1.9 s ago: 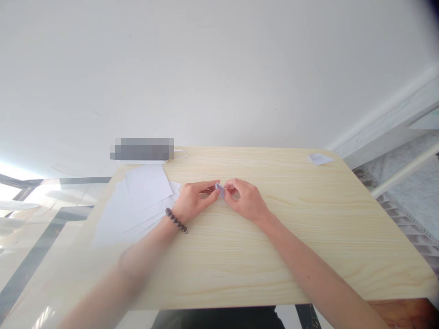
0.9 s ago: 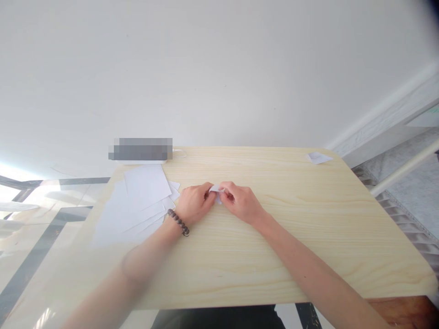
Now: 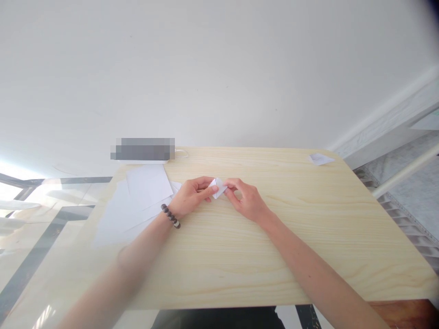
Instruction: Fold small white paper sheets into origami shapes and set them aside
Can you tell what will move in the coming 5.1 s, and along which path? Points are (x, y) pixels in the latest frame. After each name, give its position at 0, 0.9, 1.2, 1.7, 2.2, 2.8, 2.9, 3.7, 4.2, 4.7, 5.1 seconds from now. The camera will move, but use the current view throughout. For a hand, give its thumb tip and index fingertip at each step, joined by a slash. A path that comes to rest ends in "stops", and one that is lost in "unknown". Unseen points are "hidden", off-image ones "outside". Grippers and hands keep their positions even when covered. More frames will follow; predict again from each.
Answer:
small folded white paper: (218, 187) (219, 186) (220, 187) (220, 186) (221, 191) (220, 193) (221, 196) (219, 190) (220, 192) (218, 187) (221, 189)
left hand: (219, 187)/(223, 183) (218, 188)/(220, 183) (218, 189)/(221, 184) (217, 186)/(219, 184) (220, 191)/(222, 190) (221, 192)/(221, 191) (221, 191)/(221, 191) (223, 194)/(221, 192) (223, 195)/(223, 195) (223, 194)/(221, 191) (221, 194)/(221, 182)
right hand: (229, 192)/(223, 186) (227, 189)/(225, 189) (230, 190)/(225, 191) (230, 189)/(227, 192) (227, 192)/(222, 190) (227, 191)/(224, 193) (227, 192)/(224, 193) (227, 190)/(224, 191) (228, 192)/(226, 196) (227, 190)/(227, 195) (228, 188)/(230, 194)

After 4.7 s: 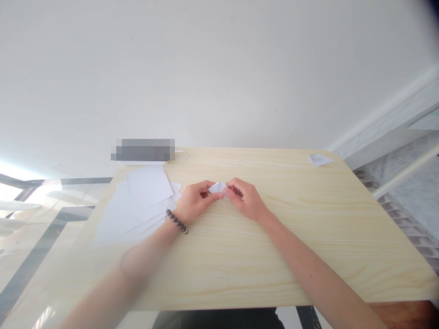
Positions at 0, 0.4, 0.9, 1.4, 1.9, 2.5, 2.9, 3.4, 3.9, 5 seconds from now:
left hand: (223, 195)/(221, 192) (221, 195)/(221, 183) (219, 194)/(221, 187) (216, 192)/(220, 185) (219, 193)/(219, 185) (217, 194)/(219, 186) (217, 193)/(219, 186) (216, 193)/(219, 186) (216, 192)/(216, 189) (212, 187)/(215, 188)
right hand: (227, 191)/(227, 196) (228, 189)/(230, 195) (226, 192)/(223, 185) (225, 193)/(222, 184) (226, 193)/(222, 184) (224, 195)/(223, 185) (224, 195)/(223, 185) (226, 193)/(222, 184) (230, 190)/(225, 186) (233, 188)/(224, 187)

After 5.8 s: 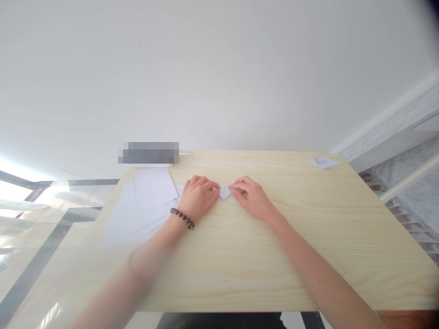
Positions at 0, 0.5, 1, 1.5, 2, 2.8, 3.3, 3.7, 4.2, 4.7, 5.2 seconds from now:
right hand: (235, 192)/(228, 190) (230, 195)/(230, 190) (230, 195)/(229, 189) (229, 194)/(226, 184) (231, 195)/(227, 197) (239, 185)/(234, 185) (243, 183)/(236, 182) (240, 186)/(234, 184) (238, 193)/(230, 185) (232, 194)/(228, 193) (233, 193)/(227, 191)

